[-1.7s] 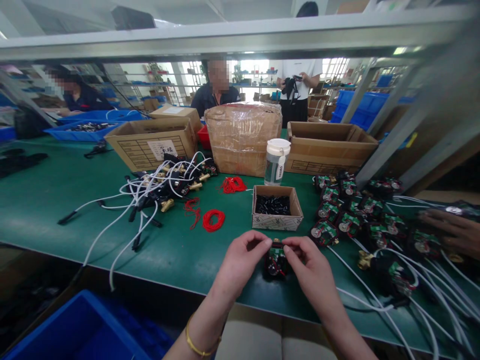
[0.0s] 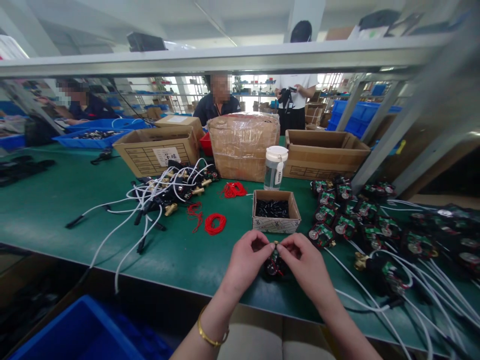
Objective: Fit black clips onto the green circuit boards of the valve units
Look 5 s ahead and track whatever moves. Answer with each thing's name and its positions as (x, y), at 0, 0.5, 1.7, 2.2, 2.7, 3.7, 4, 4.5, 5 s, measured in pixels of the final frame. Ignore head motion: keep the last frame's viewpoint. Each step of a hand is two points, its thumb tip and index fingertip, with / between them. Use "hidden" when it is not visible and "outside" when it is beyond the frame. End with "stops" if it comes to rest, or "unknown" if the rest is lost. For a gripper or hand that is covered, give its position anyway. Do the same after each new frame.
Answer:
black valve unit with green circuit board and white cable: (275, 263) (275, 263) (275, 262) (276, 262) (276, 262) (275, 262) (277, 263) (288, 265) (287, 265)
small black clip: hidden hidden hidden hidden hidden hidden hidden (293, 200) (308, 268)
left hand: (272, 245)/(268, 248) (268, 252)/(268, 248) (268, 279)/(268, 248) (273, 278)/(268, 249) (270, 281)/(267, 249) (269, 274)/(263, 248) (274, 274)/(265, 249) (281, 283)/(276, 252) (282, 284)/(278, 252)
right hand: (279, 244)/(281, 251) (285, 251)/(280, 250) (285, 276)/(281, 248) (284, 278)/(281, 249) (287, 278)/(281, 248) (265, 209)/(268, 204) (273, 210)/(275, 205) (294, 201)/(288, 202) (313, 269)/(308, 260)

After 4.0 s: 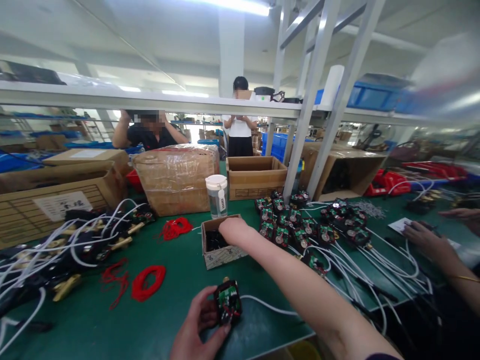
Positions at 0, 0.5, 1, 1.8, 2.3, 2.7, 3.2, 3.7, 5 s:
black valve unit with green circuit board and white cable: (228, 302) (239, 298) (239, 299) (240, 296) (241, 293) (241, 294) (239, 293) (240, 294) (264, 214)
small black clip: hidden (235, 226) (254, 294) (250, 297) (256, 292) (252, 294) (244, 296) hidden hidden
left hand: (224, 319)/(214, 291) (234, 325)/(227, 289) (235, 326)/(228, 287) (236, 323)/(229, 286) (237, 323)/(232, 283) (238, 321)/(232, 283) (238, 321)/(233, 282) (235, 326)/(233, 282) (274, 226)/(258, 203)
right hand: (221, 241)/(223, 234) (235, 227)/(231, 229) (256, 293)/(255, 284) (250, 300)/(255, 301) (257, 291)/(259, 290) (256, 294)/(257, 295) (247, 293)/(249, 300) (246, 293)/(250, 292) unknown

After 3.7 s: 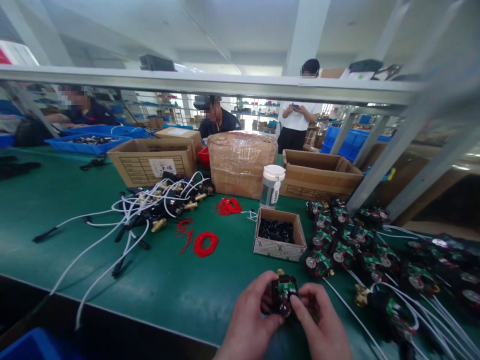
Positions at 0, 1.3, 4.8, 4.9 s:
black valve unit with green circuit board and white cable: (284, 294) (337, 221) hidden hidden
black valve unit with green circuit board and white cable: hidden hidden (156, 134) (109, 104)
left hand: (276, 323)/(279, 279) (353, 241)/(329, 206) (149, 130)/(155, 133) (86, 94)/(101, 95)

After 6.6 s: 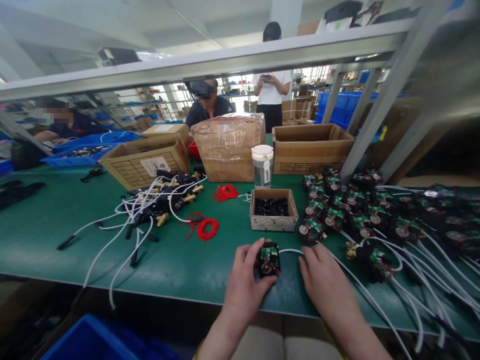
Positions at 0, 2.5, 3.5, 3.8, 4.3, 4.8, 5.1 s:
thin red sealing ring: hidden (203, 223) (191, 219) (187, 219) (191, 222) (184, 222) (181, 224)
left hand: (267, 278)/(262, 240) (208, 222)/(209, 225) (190, 214)/(187, 215) (181, 215)/(180, 215) (190, 218)/(187, 220) (175, 213)/(171, 216) (168, 213)/(163, 215)

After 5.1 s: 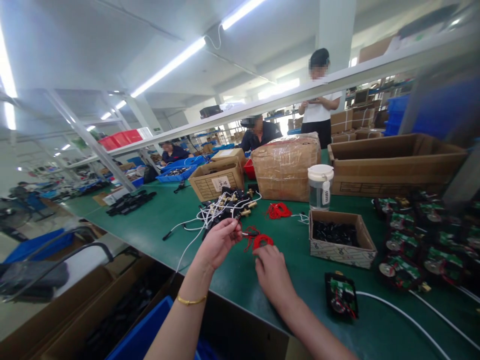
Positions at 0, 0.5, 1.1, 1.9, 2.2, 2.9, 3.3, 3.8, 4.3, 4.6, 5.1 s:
thin red sealing ring: (249, 234) (252, 232) (252, 235) (250, 237) (253, 238) (255, 241) (282, 282) (329, 308) (368, 340) (364, 347) (347, 342)
left hand: (240, 223)/(236, 224) (250, 233)/(247, 234) (244, 235)/(243, 237) (237, 232)/(234, 234) (247, 234)/(243, 237) (248, 241)/(245, 240) (274, 263)/(267, 264) (331, 306)/(326, 306) (326, 294)/(351, 318) (325, 293)/(347, 316) (325, 308)/(330, 317)
right hand: (260, 261)/(251, 259) (250, 239)/(249, 241) (248, 243)/(251, 247) (256, 239)/(257, 242) (249, 247)/(246, 242) (267, 256)/(265, 238) (288, 296)/(275, 267) (334, 315)/(327, 309) (368, 330)/(360, 330) (377, 322)/(358, 320) (391, 340)/(369, 324)

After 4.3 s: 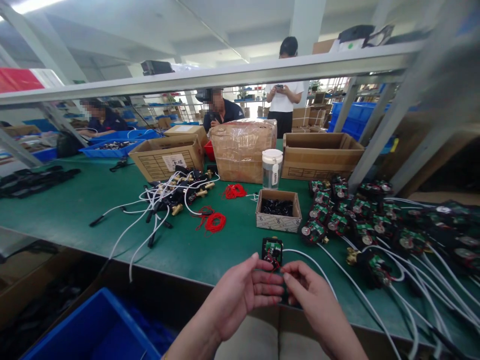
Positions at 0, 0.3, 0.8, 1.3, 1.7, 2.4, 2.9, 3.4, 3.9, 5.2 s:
thin red sealing ring: (282, 280) (279, 285) (270, 286) (267, 287) (267, 287) (271, 290) (279, 288) (279, 292) (278, 293) (270, 244)
left hand: (258, 254)/(274, 268) (258, 253)/(272, 267) (257, 266)/(261, 271) (243, 297)/(258, 282) (244, 300)/(258, 282) (261, 298)/(264, 302) (265, 282)/(273, 280) (256, 308)/(268, 308) (269, 310)/(275, 314) (261, 246)/(265, 247)
right hand: (282, 273)/(280, 275) (289, 266)/(280, 270) (298, 277)/(288, 271) (279, 311)/(270, 305) (274, 311)/(266, 313) (279, 314)/(271, 311) (294, 294)/(291, 287) (304, 320)/(292, 314) (294, 318)/(284, 318) (277, 247)/(277, 253)

